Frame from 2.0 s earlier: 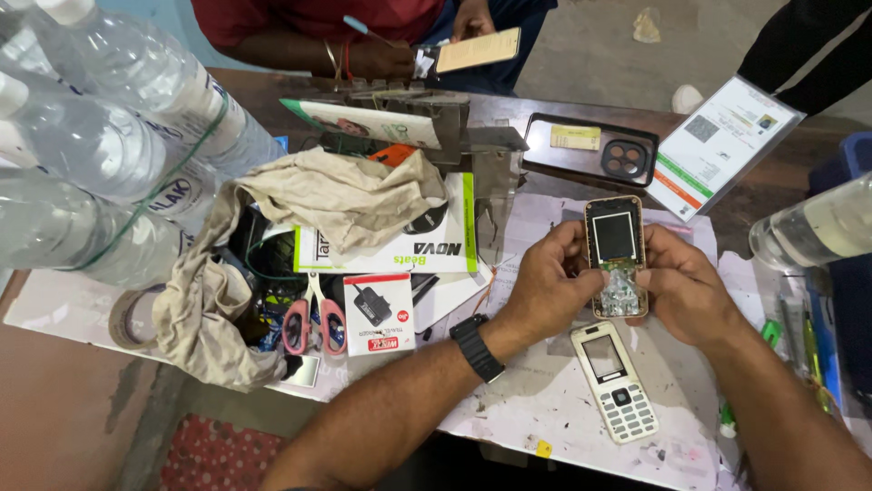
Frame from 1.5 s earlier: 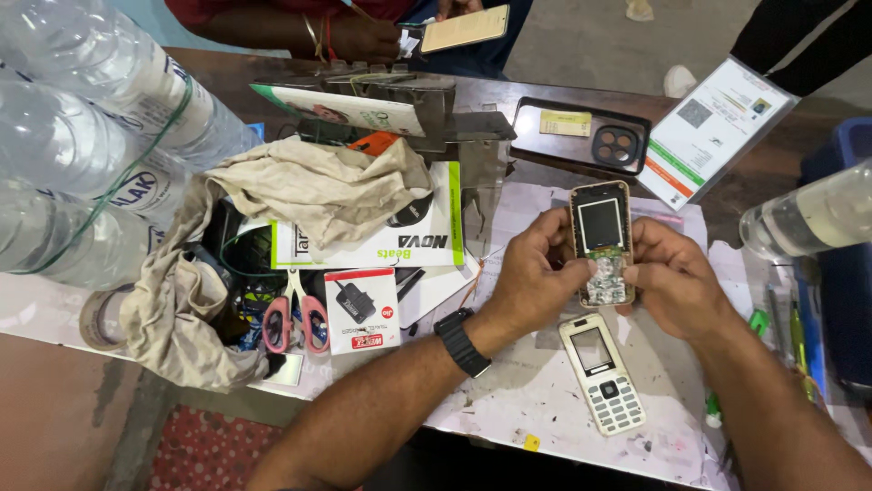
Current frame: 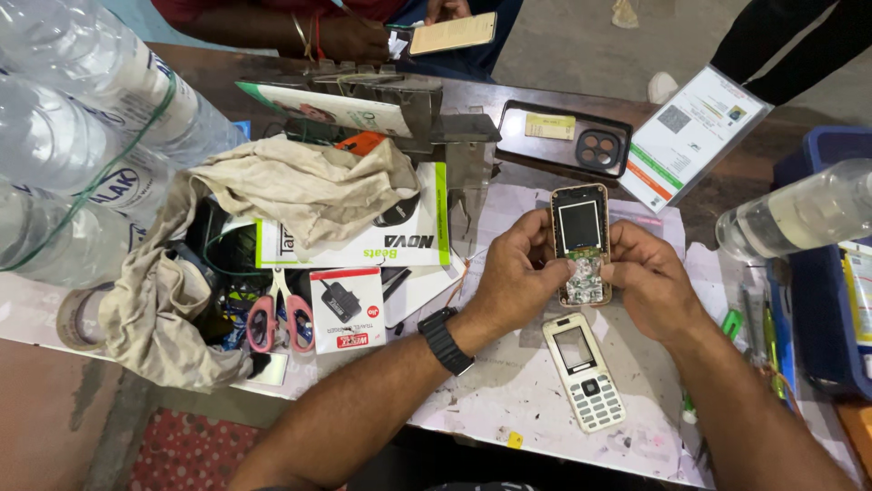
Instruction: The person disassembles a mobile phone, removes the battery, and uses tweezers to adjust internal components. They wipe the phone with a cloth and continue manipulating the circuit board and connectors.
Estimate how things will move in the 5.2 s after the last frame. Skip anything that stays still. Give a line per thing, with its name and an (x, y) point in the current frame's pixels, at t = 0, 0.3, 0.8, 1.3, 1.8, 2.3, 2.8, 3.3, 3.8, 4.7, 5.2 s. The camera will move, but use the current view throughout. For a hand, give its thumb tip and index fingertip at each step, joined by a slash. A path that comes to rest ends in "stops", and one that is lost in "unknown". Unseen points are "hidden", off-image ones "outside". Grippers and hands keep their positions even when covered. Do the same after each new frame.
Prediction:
right hand: (608, 269)/(597, 252) (609, 268)/(597, 253) (607, 270)/(597, 253) (608, 268)/(596, 254) (610, 270)/(598, 254) (612, 272)/(598, 254) (613, 274)/(596, 252) (596, 269)/(587, 258) (600, 272)/(590, 259) (715, 223)/(794, 170) (741, 237)/(786, 175)

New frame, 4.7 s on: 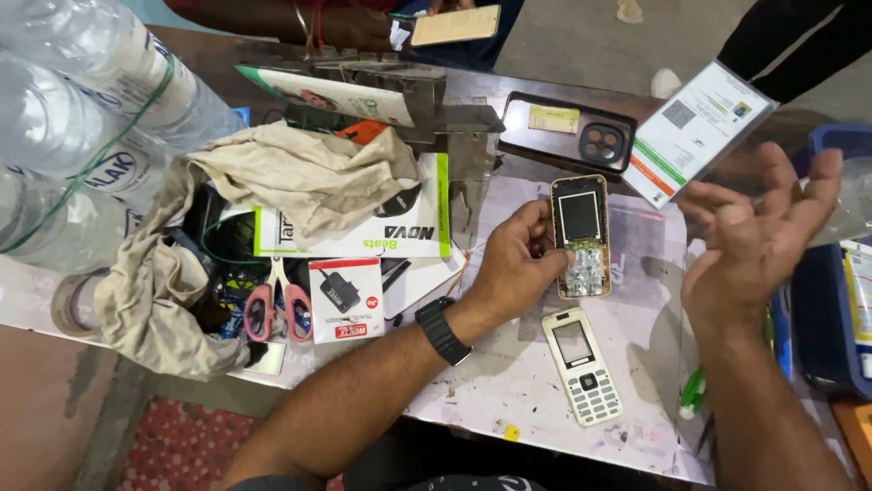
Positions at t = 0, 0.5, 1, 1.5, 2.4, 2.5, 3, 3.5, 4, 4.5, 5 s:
right hand: (721, 217)/(804, 164) (748, 233)/(796, 170) (764, 234)/(737, 161) (605, 257)/(596, 239) (609, 258)/(599, 240) (602, 252)/(593, 234) (581, 321)/(631, 266) (719, 230)/(753, 217) (731, 217)/(729, 217) (601, 253)/(624, 207) (598, 259)/(618, 212)

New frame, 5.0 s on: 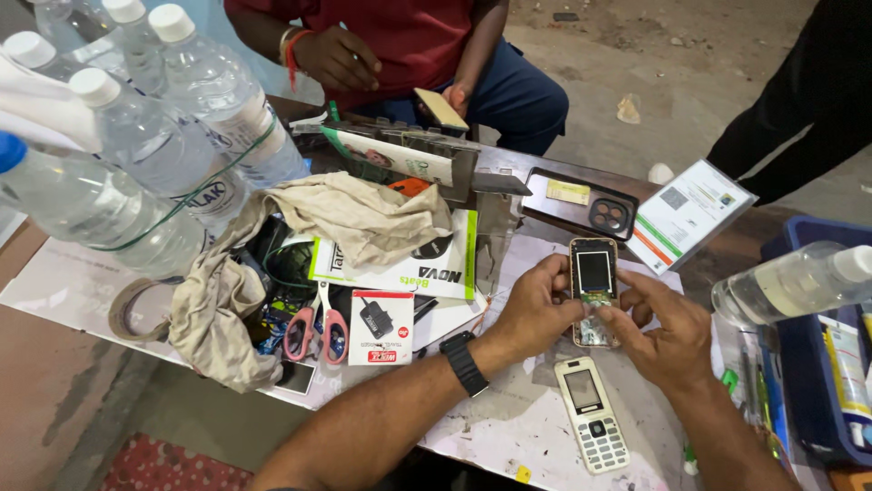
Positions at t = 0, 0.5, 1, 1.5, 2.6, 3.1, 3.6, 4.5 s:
right hand: (604, 311)/(623, 271) (638, 356)/(699, 247) (813, 327)/(827, 218) (779, 319)/(828, 233) unknown

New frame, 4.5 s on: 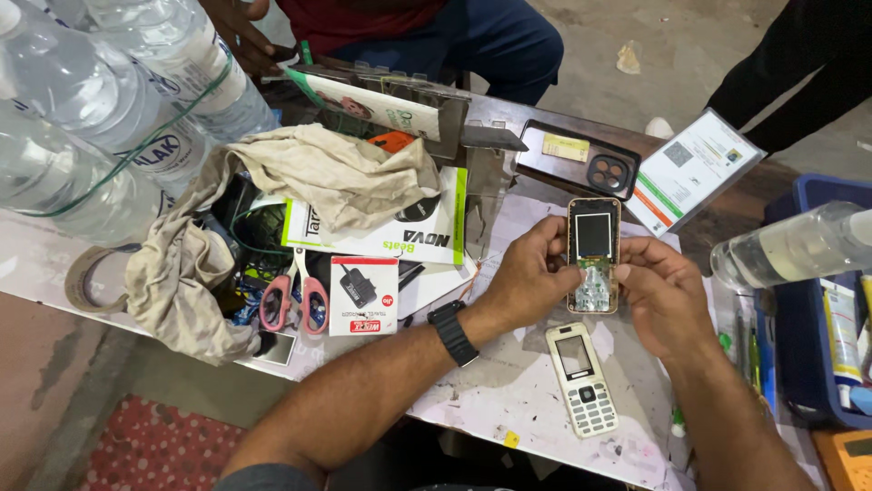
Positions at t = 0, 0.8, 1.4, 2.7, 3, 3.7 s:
right hand: (624, 272)/(611, 254) (607, 283)/(608, 257) (613, 284)/(610, 259) (607, 278)/(603, 260) stops

